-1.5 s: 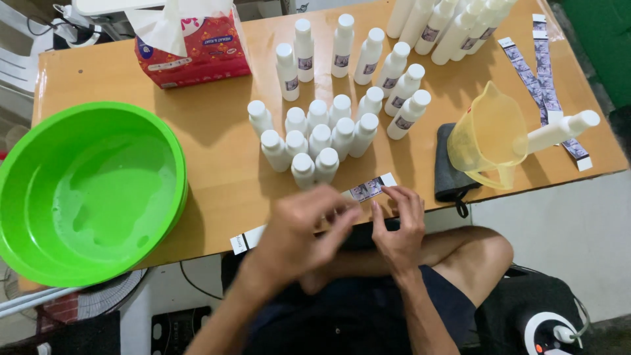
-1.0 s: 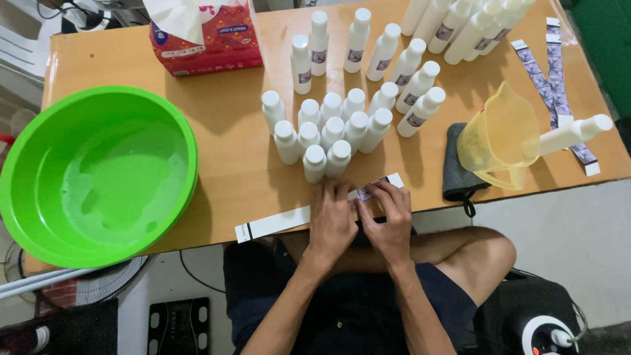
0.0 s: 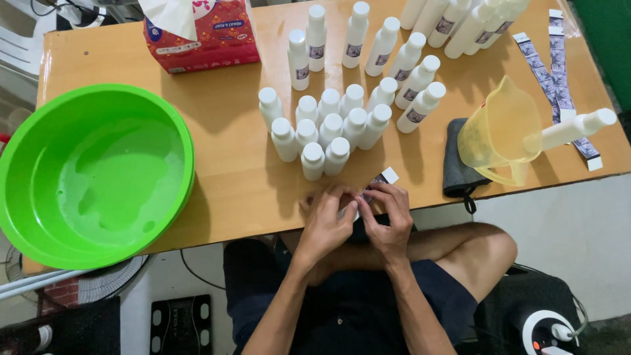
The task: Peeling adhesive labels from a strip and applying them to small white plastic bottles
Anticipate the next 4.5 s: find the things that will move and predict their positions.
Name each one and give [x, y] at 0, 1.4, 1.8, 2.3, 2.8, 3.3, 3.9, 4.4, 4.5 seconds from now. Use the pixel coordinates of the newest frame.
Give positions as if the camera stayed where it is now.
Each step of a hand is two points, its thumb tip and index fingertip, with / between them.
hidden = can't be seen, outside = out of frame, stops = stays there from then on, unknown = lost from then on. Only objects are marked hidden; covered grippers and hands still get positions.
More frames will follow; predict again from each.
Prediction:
white label backing strip: [353, 211] [369, 206] [367, 206] [366, 208] [365, 210] [365, 211] [362, 214] [373, 227] [372, 206]
small purple adhesive label: [377, 183] [373, 185] [373, 187] [372, 191] [370, 194] [373, 196] [370, 195] [385, 200] [374, 204]
left hand: [357, 203]/[358, 197] [353, 211]/[375, 167] [350, 209]/[370, 166] [353, 211]/[372, 171] [352, 212]/[372, 174] [351, 212]/[372, 179] [349, 215]/[374, 183] [366, 236]/[362, 195] [372, 240]/[357, 200]
right hand: [357, 196]/[365, 192] [374, 198]/[370, 202] [376, 199]/[372, 202] [372, 204]/[370, 206] [370, 208]/[369, 207] [369, 214]/[369, 212] [372, 209]/[371, 214] [385, 214]/[379, 214] [393, 223]/[386, 225]

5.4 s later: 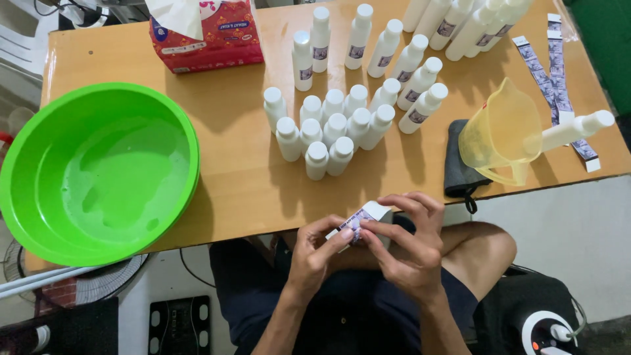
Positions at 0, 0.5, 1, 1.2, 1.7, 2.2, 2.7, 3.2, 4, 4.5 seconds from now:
white label backing strip: [361, 219] [337, 211] [321, 190] [321, 188] [321, 195] [321, 195] [356, 218] [336, 209] [323, 217] [325, 214]
left hand: [350, 231]/[358, 234] [359, 240]/[363, 235] [344, 242]/[356, 240] [351, 244]/[364, 245] [352, 244]/[367, 240] [350, 244]/[364, 242] [356, 246]/[358, 234] [353, 238]/[355, 232] [361, 245]/[360, 242] [359, 244]/[361, 245]
right hand: [363, 225]/[362, 222] [365, 237]/[365, 228] [363, 239]/[365, 240] [363, 238]/[366, 234] [366, 233]/[369, 234] [368, 234]/[370, 236] [385, 229]/[379, 234] [365, 234]/[364, 227] [366, 233]/[365, 234] [366, 233]/[366, 235]

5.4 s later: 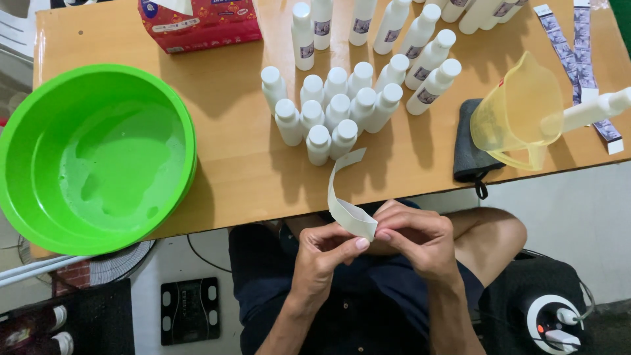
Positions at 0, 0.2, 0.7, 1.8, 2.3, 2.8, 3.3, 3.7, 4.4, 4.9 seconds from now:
white label backing strip: [336, 205] [338, 206] [341, 205] [344, 205] [344, 205] [344, 205] [343, 205] [345, 205] [310, 209] [338, 227]
left hand: [367, 242]/[366, 241] [368, 244]/[368, 241] [365, 245]/[365, 244] [368, 248]/[369, 245] [367, 247]/[370, 245] [368, 247]/[371, 243] [368, 248]/[371, 244] [365, 247]/[365, 247] [374, 249]/[373, 252] [380, 257]/[381, 253]
right hand: [376, 234]/[376, 237] [377, 235]/[377, 237] [379, 236]/[376, 239] [377, 245]/[377, 241] [376, 241]/[378, 243] [379, 240]/[379, 240] [380, 240]/[378, 238] [374, 245]/[376, 238] [384, 251]/[388, 247] [381, 258]/[384, 247]

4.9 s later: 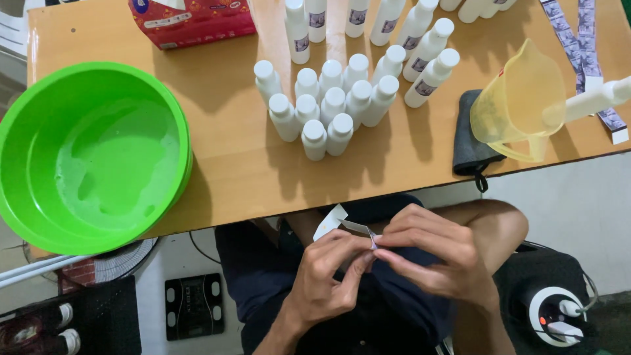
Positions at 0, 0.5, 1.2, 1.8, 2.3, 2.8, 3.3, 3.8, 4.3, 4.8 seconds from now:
white label backing strip: [330, 223] [329, 224] [330, 224] [330, 224] [329, 224] [339, 257] [306, 179] [244, 179] stops
small white plastic bottle: [314, 140] [314, 140] [314, 140] [314, 140] [314, 140] [314, 140] [314, 140] [314, 140] [310, 149] [293, 173]
small purple adhesive label: [374, 243] [372, 242] [371, 244] [369, 244] [370, 247] [370, 244] [451, 200] [394, 176] [352, 184] [361, 187]
small purple adhesive label: hidden hidden hidden hidden hidden hidden [323, 175] [313, 168] [307, 169] hidden
left hand: [373, 253]/[374, 249] [373, 252]/[375, 248] [370, 252]/[372, 248] [368, 252]/[371, 246] [367, 252]/[372, 250] [372, 251]/[367, 255] [302, 181]/[293, 183] [303, 178]/[295, 158] [323, 156]/[299, 141] [322, 178]/[282, 161]
right hand: [374, 254]/[376, 243] [373, 254]/[376, 242] [375, 258]/[373, 241] [370, 257]/[372, 243] [375, 254]/[373, 242] [374, 247]/[377, 246] [464, 212]/[466, 209] [401, 182]/[418, 158] [361, 177]/[357, 175] [374, 182]/[385, 158]

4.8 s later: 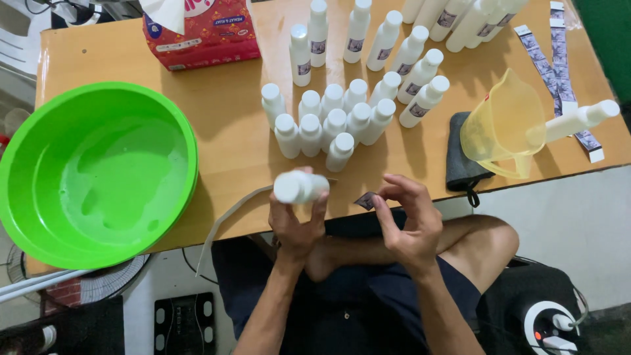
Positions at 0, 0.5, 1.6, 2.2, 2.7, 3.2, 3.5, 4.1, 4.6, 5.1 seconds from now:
white label backing strip: [246, 198] [246, 198] [246, 198] [246, 198] [277, 204] [313, 239] [335, 239] [341, 241] [342, 245] [337, 239]
small white plastic bottle: [302, 187] [354, 212] [369, 219] [442, 138] stops
small purple adhesive label: [366, 201] [365, 232] [366, 237] [400, 186] [426, 148] stops
small purple adhesive label: hidden hidden hidden hidden [341, 208] [352, 228] [355, 232] hidden hidden [358, 228]
left hand: [327, 193]/[289, 176] [332, 245]/[336, 180] [352, 224]/[362, 203] [327, 187]/[325, 166] [331, 207]/[339, 205] [350, 239]/[347, 226] [356, 238]/[356, 231] [359, 240]/[360, 234] [360, 242]/[360, 238] [358, 239]/[355, 236]
right hand: [377, 196]/[387, 174] [369, 228]/[388, 198] [369, 233]/[368, 198] [420, 144]/[457, 125] [350, 218]/[361, 186] [361, 217]/[369, 203] [352, 241]/[356, 229] [362, 229]/[360, 231] [362, 238]/[363, 237] [358, 242]/[360, 221]

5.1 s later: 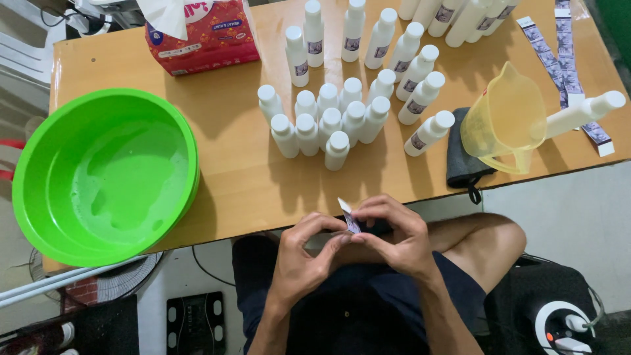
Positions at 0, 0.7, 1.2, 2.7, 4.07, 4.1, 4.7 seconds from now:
white label backing strip: [330, 235] [338, 222] [314, 230] [310, 217] [227, 155] [229, 158] [236, 172]
small purple adhesive label: [352, 224] [358, 226] [354, 231] [369, 235] [386, 184] [382, 181] [363, 178]
left hand: [350, 234]/[348, 231] [345, 233]/[350, 231] [358, 251]/[357, 248] [354, 248]/[347, 249] [259, 180]/[254, 195] [261, 182]/[256, 198] [347, 167]/[315, 146]
right hand: [350, 237]/[352, 217] [359, 226]/[364, 222] [354, 250]/[360, 240] [383, 225]/[382, 230] [388, 191]/[395, 177] [385, 187]/[391, 176] [370, 180]/[374, 179]

